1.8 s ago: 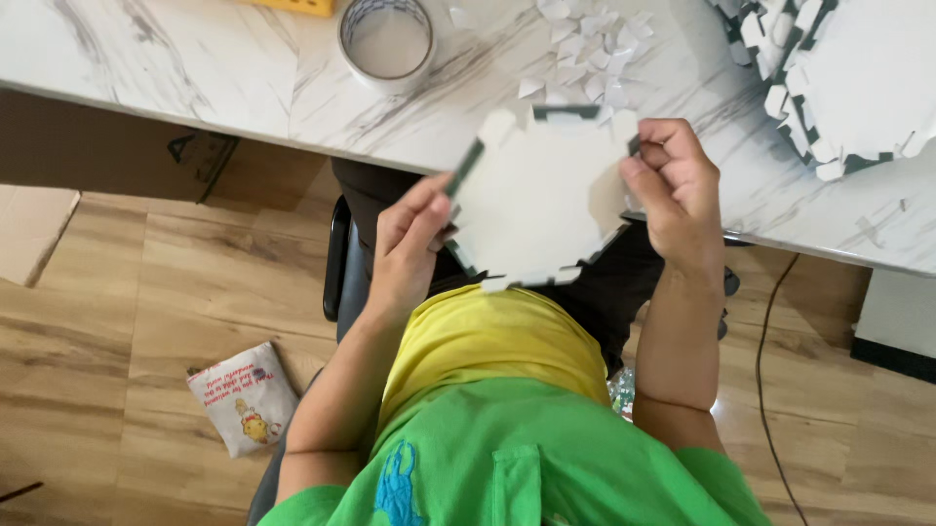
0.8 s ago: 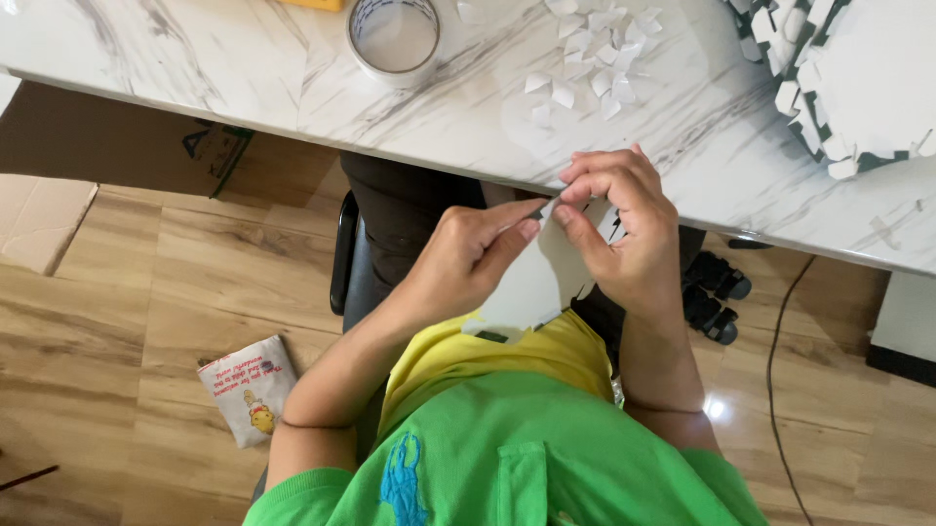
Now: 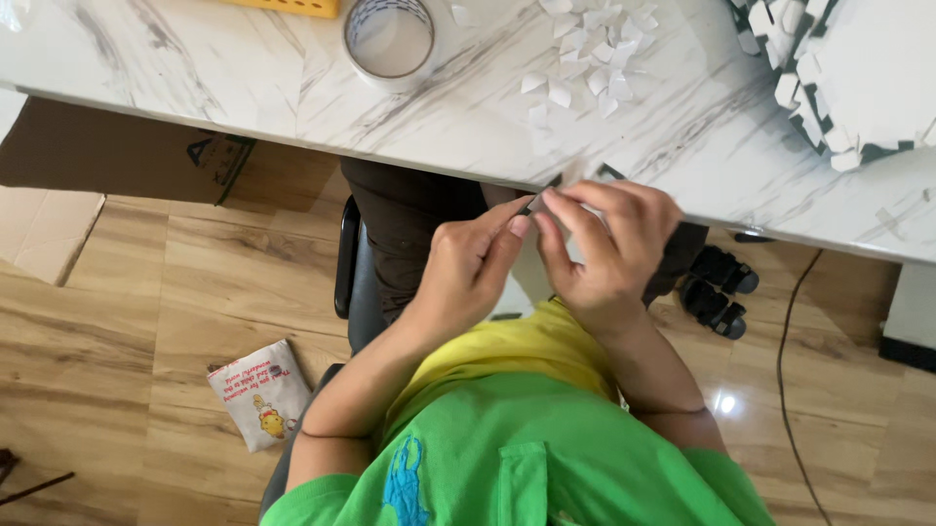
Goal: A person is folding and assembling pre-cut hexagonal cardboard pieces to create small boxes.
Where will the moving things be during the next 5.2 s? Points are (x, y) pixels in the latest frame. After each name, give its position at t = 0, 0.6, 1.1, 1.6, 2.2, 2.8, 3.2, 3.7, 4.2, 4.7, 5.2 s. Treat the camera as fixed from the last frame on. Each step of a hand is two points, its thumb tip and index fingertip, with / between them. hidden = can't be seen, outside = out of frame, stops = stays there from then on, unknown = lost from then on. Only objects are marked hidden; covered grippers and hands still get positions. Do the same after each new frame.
white hexagonal cardboard piece with dark green flaps: (532, 254) (545, 251) (544, 253) (529, 212) (516, 160) (568, 161) (561, 187) (564, 195) (554, 196) (543, 210) (535, 226)
left hand: (520, 230)/(543, 201) (538, 242)/(553, 206) (526, 243)/(546, 210) (437, 193)/(470, 191) (372, 137)/(435, 201) (527, 177)/(568, 92) (548, 152)/(559, 161) (552, 158)/(569, 161) (546, 161)/(564, 138) (512, 167)/(535, 117) (518, 185)/(547, 138)
right hand: (537, 220)/(542, 203) (554, 205)/(557, 195) (550, 216)/(548, 222) (658, 96)/(647, 69) (612, 119)/(627, 54) (608, 69)/(610, 68) (586, 117)/(586, 107) (591, 114)/(589, 121) (581, 118)/(583, 133) (567, 118)/(565, 119) (551, 155)/(560, 151)

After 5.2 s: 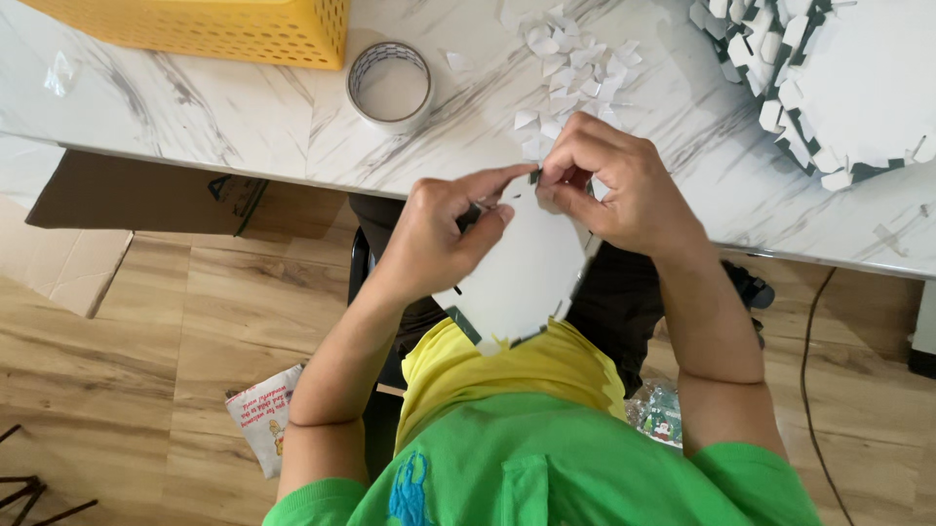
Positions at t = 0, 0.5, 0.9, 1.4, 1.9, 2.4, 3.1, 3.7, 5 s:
white hexagonal cardboard piece with dark green flaps: (524, 260) (522, 261) (521, 261) (524, 238) (556, 253) (525, 239) (534, 214) (628, 211) (519, 322)
left hand: (505, 222)/(530, 178) (511, 229)/(539, 181) (502, 224)/(529, 177) (509, 213)/(528, 154) (543, 238)/(558, 194) (499, 214)/(504, 171) (469, 196)/(467, 144) (527, 63)/(544, 125) (537, 281)/(535, 279)
right hand: (536, 193)/(544, 189) (543, 201)/(555, 190) (541, 199)/(548, 190) (549, 180)/(555, 178) (560, 186)/(557, 181) (552, 158)/(556, 163) (606, 195)/(605, 139) (726, 208)/(739, 178) (555, 260)/(538, 259)

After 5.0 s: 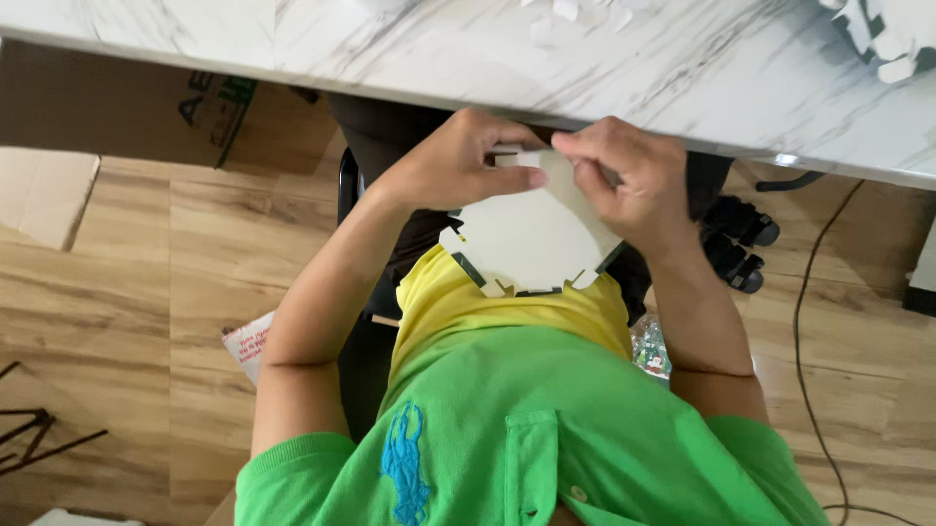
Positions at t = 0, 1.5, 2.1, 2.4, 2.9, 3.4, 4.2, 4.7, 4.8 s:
white hexagonal cardboard piece with dark green flaps: (529, 228) (539, 166) (511, 259) (505, 264) (514, 258) (546, 152) (524, 246) (523, 200) (540, 195)
left hand: (552, 176)/(549, 177) (496, 145)/(501, 148) (508, 202)/(526, 195) (516, 227)/(520, 212) (516, 209)/(511, 207) (471, 163)/(478, 186) (522, 245)/(505, 237) (486, 173)/(469, 199) (496, 188)/(487, 205)
right hand: (572, 156)/(553, 154) (637, 165)/(614, 136) (529, 209)/(504, 179) (526, 215)/(499, 185) (520, 214)/(539, 212) (639, 150)/(634, 130) (551, 200)/(549, 179) (621, 158)/(616, 124) (603, 163)/(599, 152)

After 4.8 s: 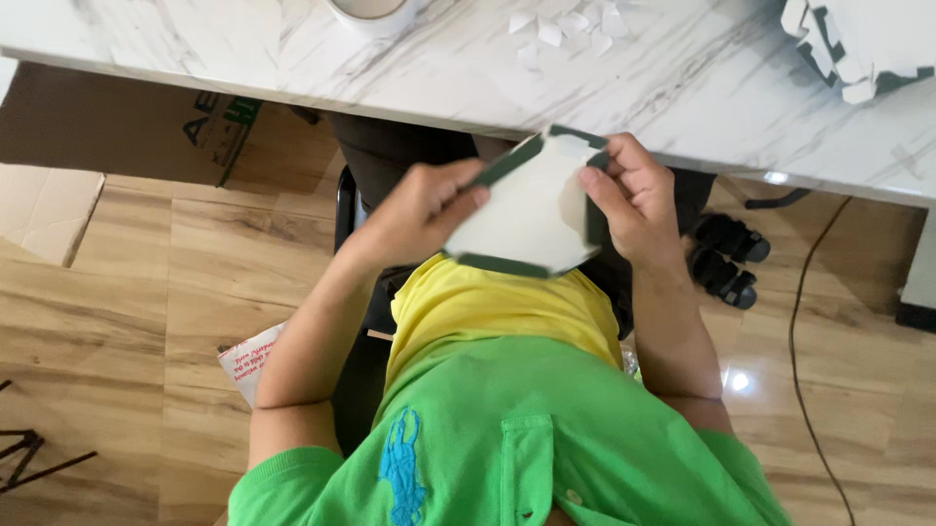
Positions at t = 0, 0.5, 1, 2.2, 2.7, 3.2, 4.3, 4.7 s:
white hexagonal cardboard piece with dark green flaps: (529, 207) (514, 231) (522, 223) (525, 201) (530, 205) (523, 211) (512, 123) (532, 208)
left hand: (487, 200)/(478, 217) (520, 199)/(501, 202) (518, 196)/(513, 193) (517, 185)/(517, 166) (514, 199)/(532, 156) (514, 194)/(516, 178) (457, 118)/(443, 147) (500, 183)/(522, 149)
right hand: (589, 177)/(585, 167) (522, 158)/(520, 148) (569, 127)/(537, 126) (548, 114)/(543, 125) (532, 159)/(555, 147) (538, 148)/(543, 141) (674, 47)/(642, 41) (572, 143)/(575, 117)

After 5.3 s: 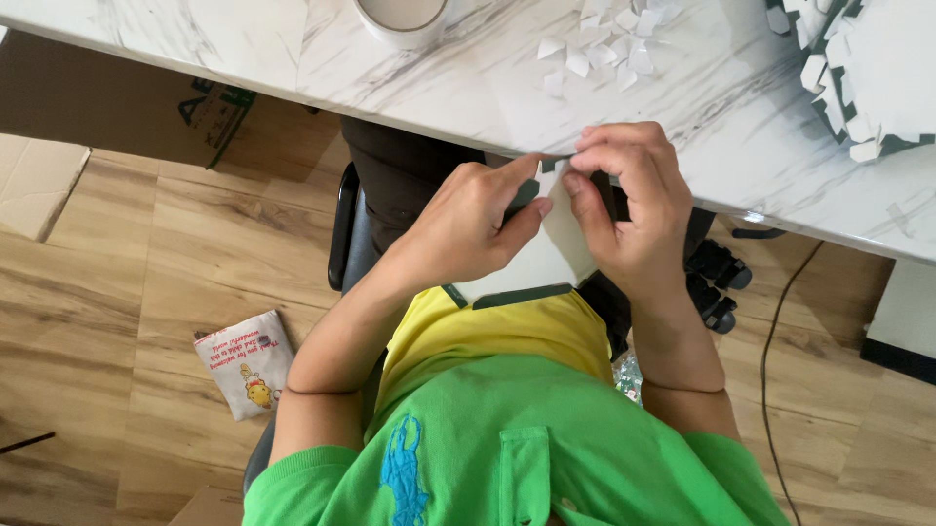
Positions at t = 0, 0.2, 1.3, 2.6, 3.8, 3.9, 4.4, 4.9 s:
white hexagonal cardboard piece with dark green flaps: (538, 245) (537, 247) (553, 197) (540, 215) (533, 188) (535, 179) (575, 245) (569, 228)
left hand: (544, 211)/(524, 218) (546, 216)/(524, 218) (543, 209)/(560, 157) (542, 200)/(540, 181) (503, 160)/(494, 180) (485, 156)/(479, 183) (561, 221)/(545, 232) (561, 223)/(549, 221)
right hand: (570, 174)/(578, 171) (564, 179)/(580, 179) (570, 163)/(569, 160) (550, 159)/(558, 169) (677, 122)/(647, 131) (642, 194)/(640, 177) (606, 171)/(617, 153) (584, 178)/(585, 177)

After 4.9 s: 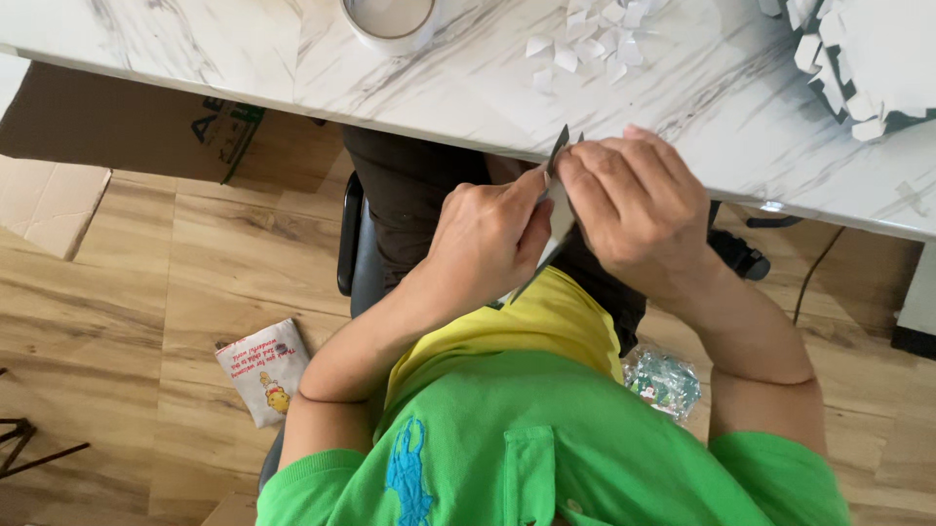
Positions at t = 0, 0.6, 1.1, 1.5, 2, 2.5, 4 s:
white hexagonal cardboard piece with dark green flaps: (556, 219) (555, 211) (550, 211) (544, 225) (531, 201) (536, 175) (542, 184)
left hand: (550, 215)/(538, 214) (545, 223)/(558, 188) (540, 228)/(549, 178) (536, 222)/(540, 199) (505, 174)/(461, 202) (493, 196)/(510, 177) (495, 195)/(511, 178)
right hand: (565, 168)/(567, 168) (555, 187)/(564, 183) (569, 178)/(561, 185) (565, 172)/(566, 181) (667, 66)/(645, 39) (578, 199)/(568, 144) (626, 196)/(630, 157)

